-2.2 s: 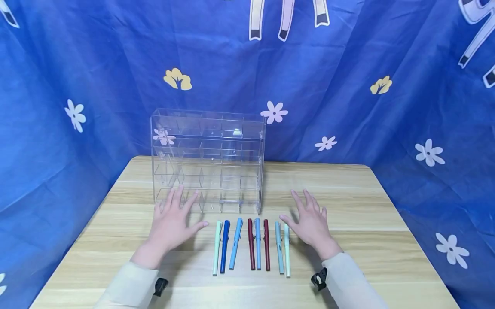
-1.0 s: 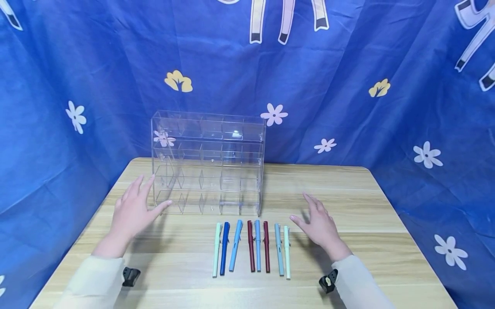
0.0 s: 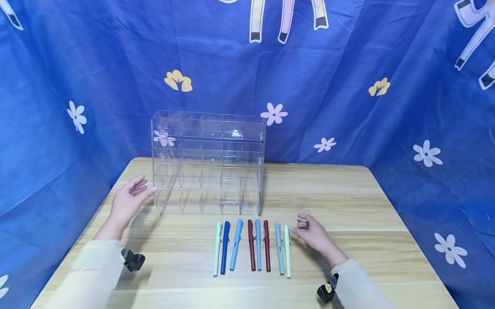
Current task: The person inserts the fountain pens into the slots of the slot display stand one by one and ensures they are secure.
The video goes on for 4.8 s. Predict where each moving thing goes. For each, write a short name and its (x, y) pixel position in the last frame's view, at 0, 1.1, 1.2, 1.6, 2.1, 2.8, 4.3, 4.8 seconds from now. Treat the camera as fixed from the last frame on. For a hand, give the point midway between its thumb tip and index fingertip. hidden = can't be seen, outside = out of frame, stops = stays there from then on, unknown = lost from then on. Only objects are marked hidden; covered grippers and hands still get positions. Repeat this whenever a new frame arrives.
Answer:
mint green fountain pen: (287, 251) (287, 250) (287, 250) (289, 251) (296, 244) (296, 215) (247, 149) (234, 145)
right hand: (281, 222) (273, 232) (273, 232) (274, 233) (284, 225) (292, 203) (246, 148) (230, 143)

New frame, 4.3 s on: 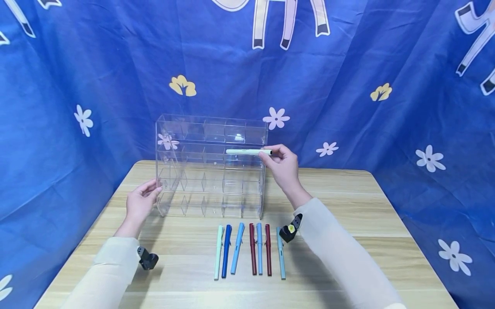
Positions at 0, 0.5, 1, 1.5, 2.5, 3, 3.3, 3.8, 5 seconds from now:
mint green fountain pen: (249, 152) (236, 148) (230, 149) (226, 151) (222, 153) stops
right hand: (248, 151) (232, 146) (224, 145) (218, 146) stops

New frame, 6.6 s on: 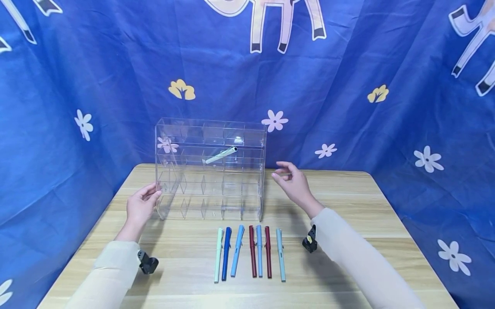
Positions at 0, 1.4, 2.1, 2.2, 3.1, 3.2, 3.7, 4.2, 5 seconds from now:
light teal-blue fountain pen: (281, 254) (281, 254) (280, 254) (283, 254) (285, 238) (285, 235) (289, 201) (280, 176) (258, 150)
right hand: (261, 169) (270, 231) (265, 238) (265, 239) (273, 221) (275, 219) (283, 192) (276, 165) (254, 147)

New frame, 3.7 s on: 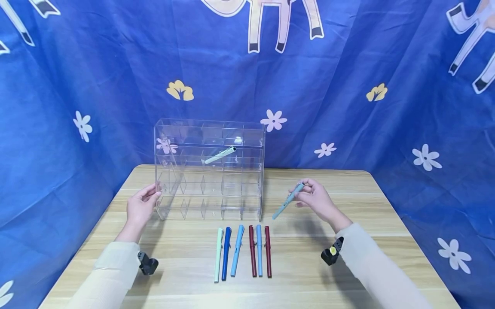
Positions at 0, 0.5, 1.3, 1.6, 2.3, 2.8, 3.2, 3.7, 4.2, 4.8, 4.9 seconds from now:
light teal-blue fountain pen: (288, 200) (279, 175) (257, 149) (249, 153) (240, 154) stops
right hand: (282, 191) (275, 164) (253, 147) (242, 151) (232, 150) (230, 149) (229, 149) (234, 151) (235, 149) stops

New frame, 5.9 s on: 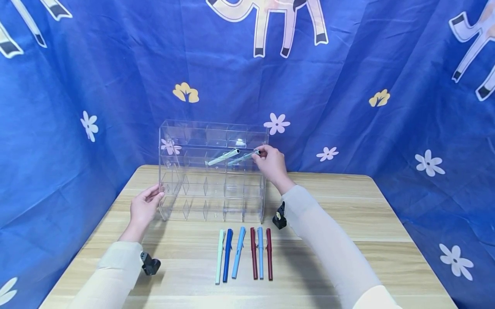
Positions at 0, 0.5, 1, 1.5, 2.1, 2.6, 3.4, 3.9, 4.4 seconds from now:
right hand: (240, 153) (240, 152) (257, 150) (273, 167) (275, 197) (267, 221) (255, 235) stops

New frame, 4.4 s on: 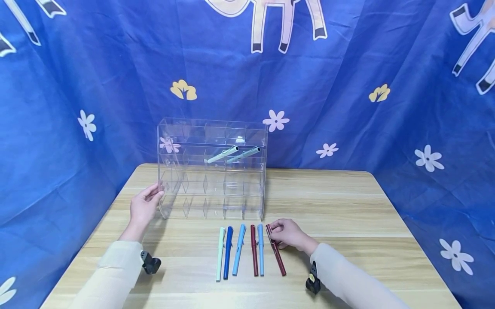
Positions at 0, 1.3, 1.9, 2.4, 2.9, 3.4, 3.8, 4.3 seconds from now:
dark red fountain pen: (275, 250) (272, 183) (279, 158) (273, 153) (265, 154) (261, 154) stops
right hand: (256, 234) (270, 178) (280, 157) (271, 153) (261, 152) (256, 151) stops

